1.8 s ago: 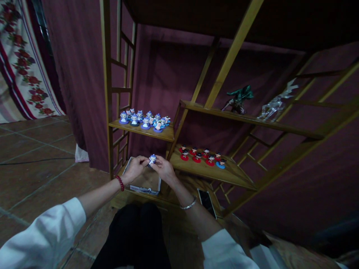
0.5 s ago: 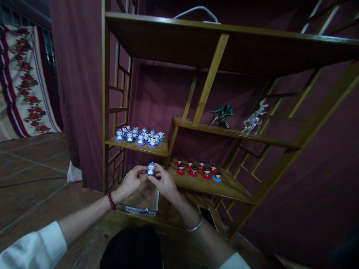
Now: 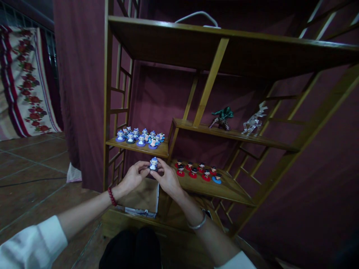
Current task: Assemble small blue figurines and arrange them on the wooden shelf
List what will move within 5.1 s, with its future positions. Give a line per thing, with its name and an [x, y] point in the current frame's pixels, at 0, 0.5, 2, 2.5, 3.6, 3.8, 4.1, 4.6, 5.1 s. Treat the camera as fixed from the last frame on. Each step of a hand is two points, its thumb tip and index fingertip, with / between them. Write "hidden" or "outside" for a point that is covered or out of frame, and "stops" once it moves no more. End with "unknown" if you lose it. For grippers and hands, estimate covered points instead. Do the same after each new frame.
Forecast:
blue and white figurine on dark base: [154, 164] [155, 160] [159, 147] [159, 146] stops
left hand: [150, 170]/[151, 165] [150, 166]/[152, 162] [154, 156]/[160, 151] [154, 157]/[162, 151] [155, 157]/[162, 150] [155, 157]/[162, 150] [153, 157]/[159, 150] stops
right hand: [152, 172]/[154, 159] [153, 168]/[156, 155] [160, 154]/[159, 140] [163, 153]/[161, 150] [162, 155]/[161, 154] [161, 155]/[161, 153] [160, 157]/[160, 155] [159, 156]/[160, 152] [159, 153]/[160, 153]

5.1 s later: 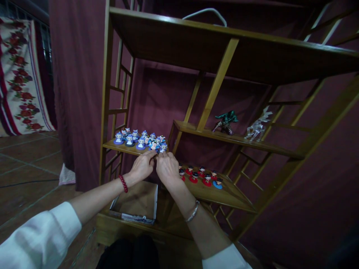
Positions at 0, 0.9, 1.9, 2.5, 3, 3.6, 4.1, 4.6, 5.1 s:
left hand: [151, 161]/[158, 153] [151, 161]/[157, 154] [143, 159]/[149, 153] [115, 146]/[118, 141] [113, 145]/[117, 139] [116, 144]/[121, 139] stops
right hand: [160, 158]/[161, 157] [159, 157]/[160, 157] [151, 157]/[148, 151] [127, 153]/[126, 146] [121, 153]/[123, 144] [120, 151]/[125, 141] [120, 150]/[126, 144] stops

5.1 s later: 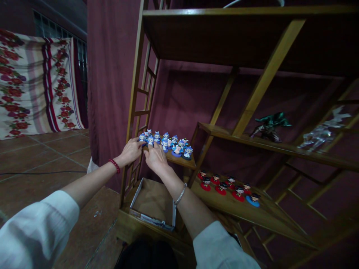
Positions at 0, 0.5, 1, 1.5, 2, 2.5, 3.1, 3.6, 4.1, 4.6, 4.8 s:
left hand: [140, 146]/[146, 143] [140, 146]/[145, 143] [143, 153]/[148, 148] [154, 157]/[160, 152] [156, 157]/[162, 150] [155, 156]/[162, 150] [156, 156]/[162, 149] [156, 157]/[163, 150] [155, 157]/[163, 150] [156, 158]/[163, 151] [158, 159]/[165, 152]
right hand: [146, 151]/[149, 148] [148, 151]/[150, 147] [156, 157]/[157, 149] [159, 157]/[159, 150] [160, 155]/[159, 149] [160, 155]/[159, 148] [161, 155]/[160, 148] [161, 156]/[160, 148] [162, 157]/[159, 148] [163, 159]/[161, 149] [166, 160]/[163, 151]

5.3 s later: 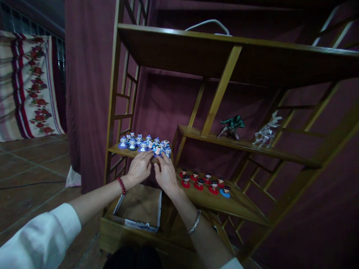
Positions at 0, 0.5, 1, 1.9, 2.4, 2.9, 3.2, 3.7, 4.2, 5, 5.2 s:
left hand: [148, 162]/[155, 155] [150, 161]/[157, 154] [150, 160]/[156, 155] [147, 158]/[155, 151] [147, 160]/[154, 155] [153, 165]/[162, 159] [155, 164]/[162, 158] [154, 165]/[163, 159] [155, 165]/[163, 160] [157, 164]/[164, 158] [158, 163]/[165, 158]

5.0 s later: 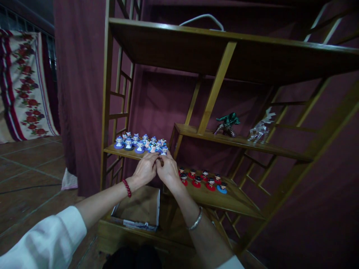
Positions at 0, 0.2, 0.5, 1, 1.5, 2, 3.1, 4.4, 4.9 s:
left hand: [154, 163]/[161, 157] [155, 163]/[162, 157] [158, 162]/[163, 156] [161, 163]/[166, 159] [161, 163]/[166, 157] [161, 164]/[165, 157] [160, 174]/[163, 163] [149, 225]/[154, 220] [135, 234]/[138, 232]
right hand: [159, 160]/[157, 157] [160, 160]/[157, 157] [162, 160]/[158, 157] [164, 159]/[161, 151] [164, 160]/[162, 151] [164, 160]/[161, 151] [162, 174]/[159, 161] [153, 222]/[148, 212] [147, 224]/[141, 219]

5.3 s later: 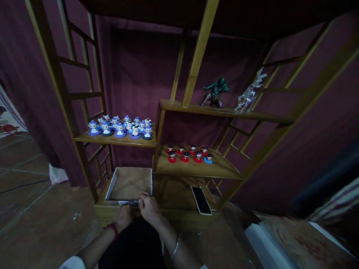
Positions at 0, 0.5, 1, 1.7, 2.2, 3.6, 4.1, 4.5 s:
right hand: [142, 200]/[136, 198] [189, 169]/[187, 163] [187, 161]/[191, 151] [188, 161]/[190, 152] [191, 151]/[188, 145] [170, 151]/[166, 147] [180, 146]/[177, 142] [187, 159]/[183, 152]

